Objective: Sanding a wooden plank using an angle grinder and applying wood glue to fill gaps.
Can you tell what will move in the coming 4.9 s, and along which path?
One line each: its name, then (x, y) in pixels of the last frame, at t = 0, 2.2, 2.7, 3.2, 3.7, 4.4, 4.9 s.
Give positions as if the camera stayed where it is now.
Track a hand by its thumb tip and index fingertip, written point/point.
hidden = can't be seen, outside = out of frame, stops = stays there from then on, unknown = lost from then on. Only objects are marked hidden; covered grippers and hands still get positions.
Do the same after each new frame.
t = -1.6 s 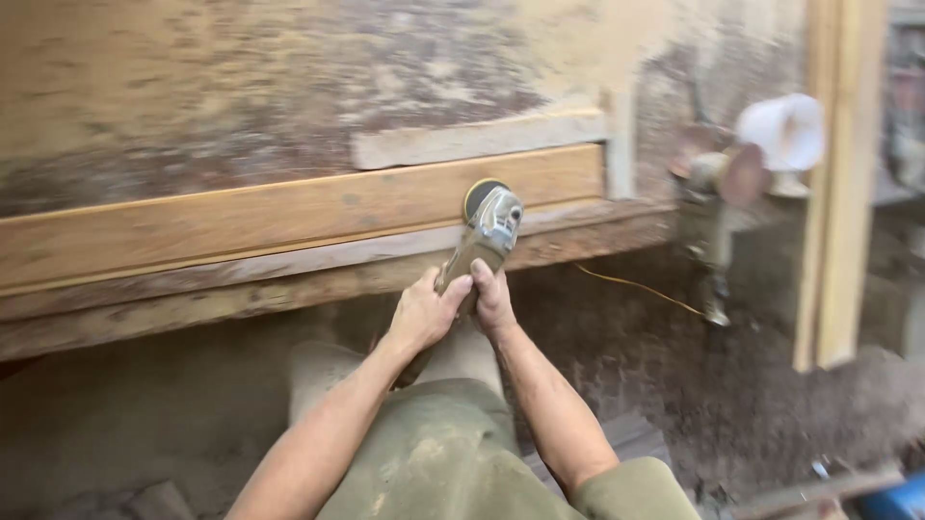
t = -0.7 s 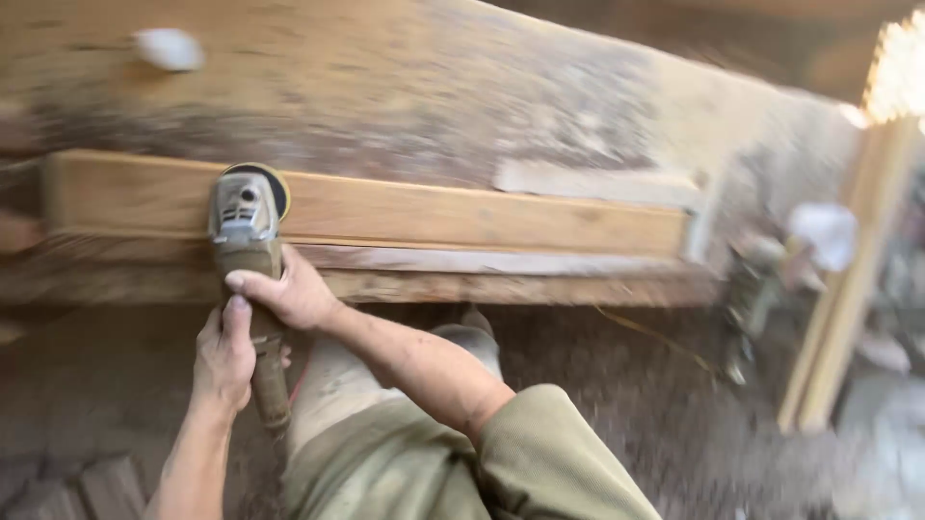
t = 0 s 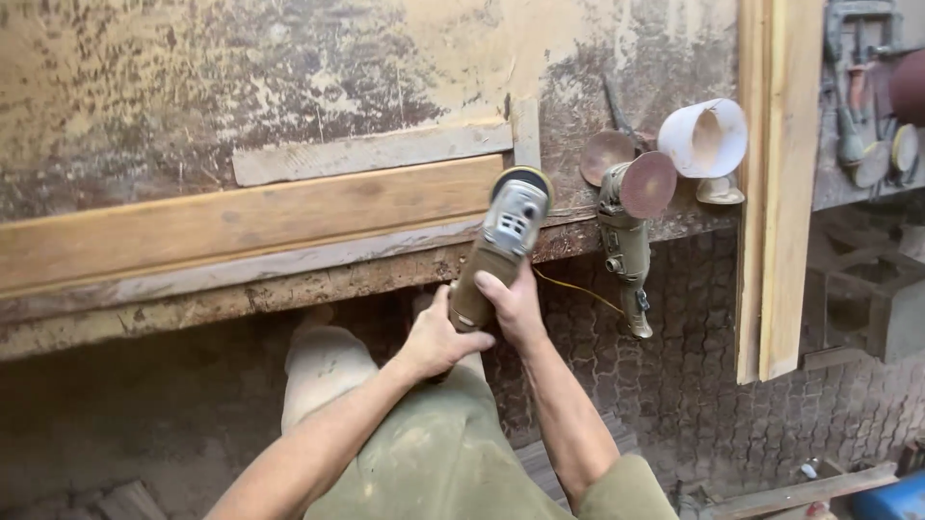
angle grinder with red cord: (494, 260) (562, 143) (570, 135) (568, 143) stops
small white glue bottle: hidden hidden (453, 246) (470, 222) (464, 219) (432, 234) (382, 241)
left hand: (495, 345)/(465, 301) (117, 174)/(91, 161) (466, 251)/(459, 244) (488, 222)/(466, 232) (469, 220)/(461, 227) (447, 241)/(432, 225) (398, 234)/(384, 244)
right hand: (478, 278)/(495, 243) (529, 170)/(579, 132) (544, 169)/(589, 126) (566, 222)/(586, 188) (716, 140)/(707, 132) (729, 148)/(724, 166) (470, 209)/(473, 209)

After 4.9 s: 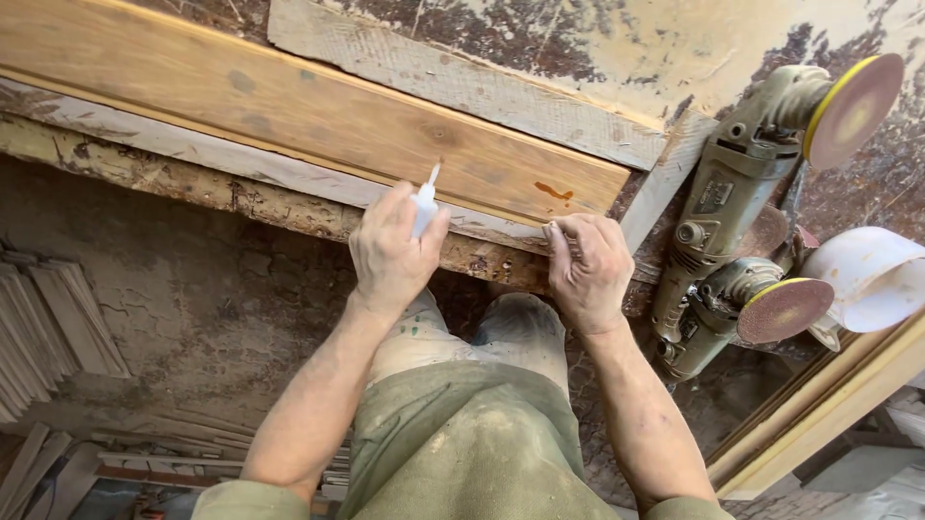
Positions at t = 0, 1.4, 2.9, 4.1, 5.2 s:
small white glue bottle: (422, 211) (521, 283) (332, 125) (553, 244) (445, 202)
worn piece of sandpaper: (824, 334) (798, 355) (539, 192) (636, 262) (629, 259)
left hand: (447, 207)/(422, 208) (510, 280)/(500, 247) (350, 141)/(329, 117) (566, 252)/(537, 237) (456, 204)/(425, 210)
right hand: (553, 222)/(557, 224) (784, 360)/(778, 368) (511, 226)/(493, 199) (610, 280)/(608, 260) (604, 285)/(605, 259)

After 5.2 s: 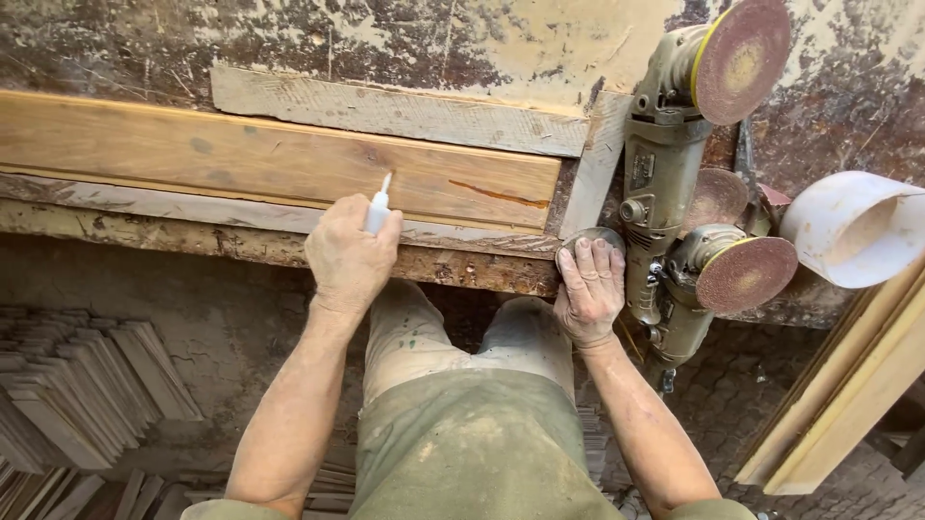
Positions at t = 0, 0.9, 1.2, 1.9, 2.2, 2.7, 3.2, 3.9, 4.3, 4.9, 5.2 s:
angle grinder with red cord: (663, 173) (663, 173) (663, 173) (663, 173) (663, 173) (663, 173) (663, 167) (508, 320) (357, 332) (229, 280) (259, 268)
small white glue bottle: (377, 215) (587, 327) (728, 383) (762, 306) stops
worn piece of sandpaper: (593, 244) (777, 332) (813, 278) (813, 278) (813, 278) (813, 278) (813, 278) (813, 278) hidden hidden hidden
left hand: (398, 216)/(371, 227) (587, 342)/(591, 301) (734, 405)/(747, 376) (632, 330)/(606, 312) (647, 313)/(606, 295) (606, 335)/(579, 329) (657, 305)/(648, 290) (461, 419)/(434, 367) (362, 436)/(355, 397) (211, 327)/(242, 310) (240, 293)/(269, 275)
right hand: (565, 274)/(559, 248) (804, 355)/(831, 345) (692, 391)/(726, 363) (742, 334)/(774, 336) (656, 294)/(719, 283) (666, 293)/(718, 285) (660, 304)/(731, 282) (480, 376)/(472, 334) (331, 372)/(336, 336) (191, 300)/(220, 265) (227, 279)/(249, 249)

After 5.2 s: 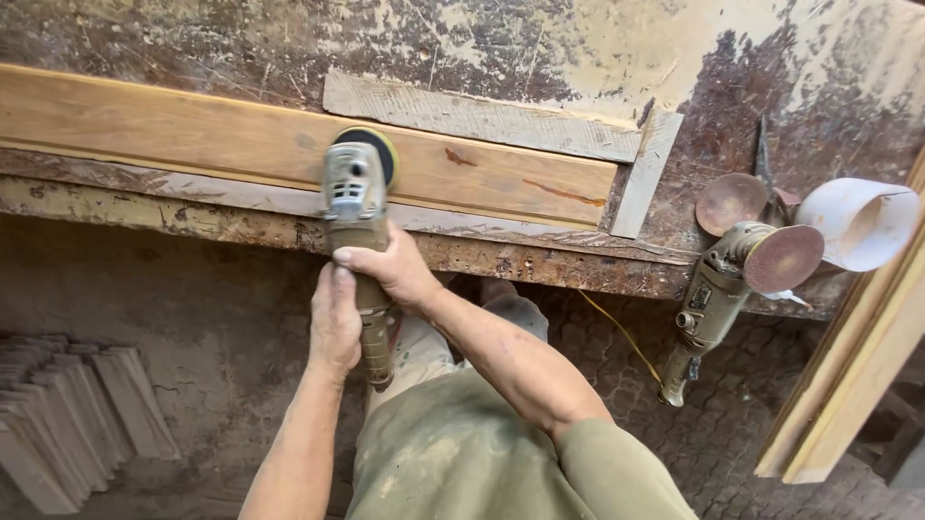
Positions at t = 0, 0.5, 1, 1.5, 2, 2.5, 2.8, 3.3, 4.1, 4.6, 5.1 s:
angle grinder with red cord: (358, 248) (417, 237) (552, 264) (570, 269) (554, 261) (373, 227) (133, 189) outside (304, 213) outside outside
left hand: (346, 268)/(360, 258) (400, 271)/(405, 258) (532, 288)/(517, 267) (556, 293)/(541, 262) (510, 298)/(515, 271) (374, 245)/(372, 243) (115, 212)/(153, 217) outside (276, 247)/(282, 221) outside outside
right hand: (339, 253)/(352, 230) (387, 250)/(398, 229) (522, 274)/(523, 249) (539, 281)/(547, 255) (542, 276)/(528, 256) (364, 234)/(360, 222) (122, 197)/(131, 193) outside (310, 217)/(298, 226) outside outside

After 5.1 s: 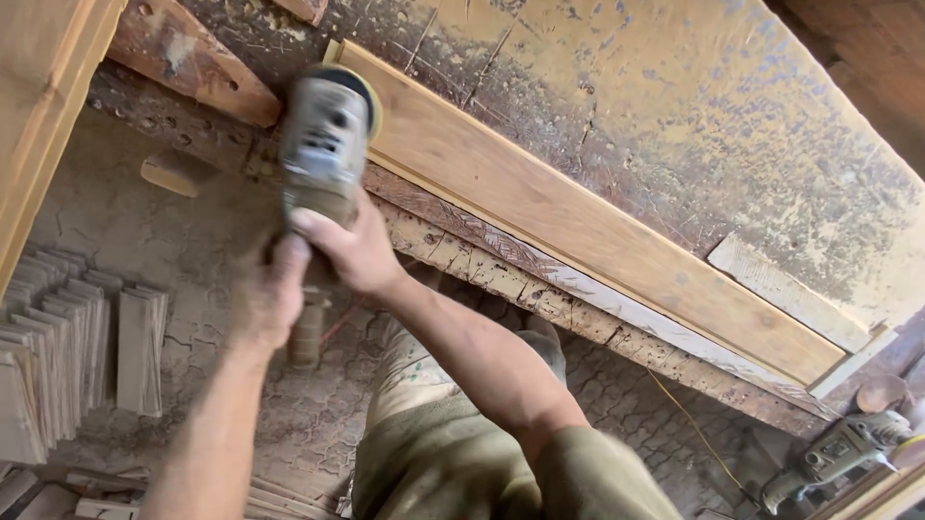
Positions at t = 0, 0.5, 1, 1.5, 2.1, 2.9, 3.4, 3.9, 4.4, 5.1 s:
angle grinder with red cord: (318, 209) (560, 342) (795, 428) (524, 372) outside outside outside outside (554, 516) (555, 515)
long wooden plank: (585, 224) (585, 224) (585, 224) (585, 224) (565, 190) (729, 266) (713, 268) (684, 277) (664, 276) (658, 279)
left hand: (321, 239)/(322, 235) (547, 373)/(530, 359) (852, 477)/(799, 435) (533, 413)/(512, 383) outside outside outside outside outside/(543, 517) outside/(546, 517)
right hand: (280, 219)/(296, 194) (560, 356)/(561, 334) (793, 424)/(771, 398) (513, 398)/(517, 356) (650, 274)/(692, 255) (779, 312)/(764, 308) (652, 403)/(677, 389) (601, 395)/(597, 396) (597, 397)/(595, 397) (594, 399)/(592, 397)

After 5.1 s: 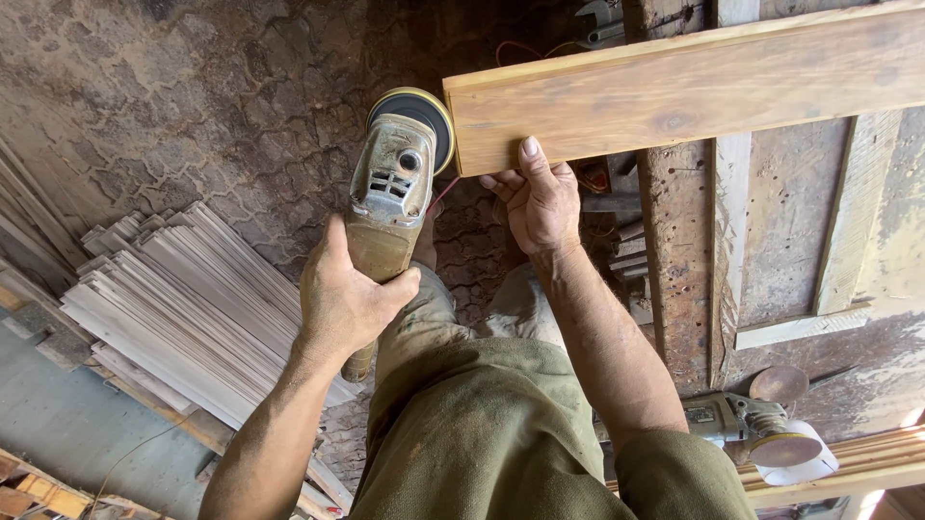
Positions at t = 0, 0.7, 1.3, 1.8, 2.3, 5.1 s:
angle grinder with red cord: (383, 234) (383, 238) (383, 226) (391, 214) (392, 216) hidden
long wooden plank: (701, 87) (698, 84) (717, 74) (709, 70) (743, 64) hidden
left hand: (420, 278)/(367, 232) (423, 280)/(367, 226) (424, 263)/(377, 199) (431, 247)/(391, 183) (430, 247)/(403, 186) unknown
right hand: (536, 150)/(531, 154) (539, 147)/(532, 151) (549, 146)/(541, 152) (560, 147)/(546, 149) (556, 133)/(545, 139) (527, 151)/(523, 159)

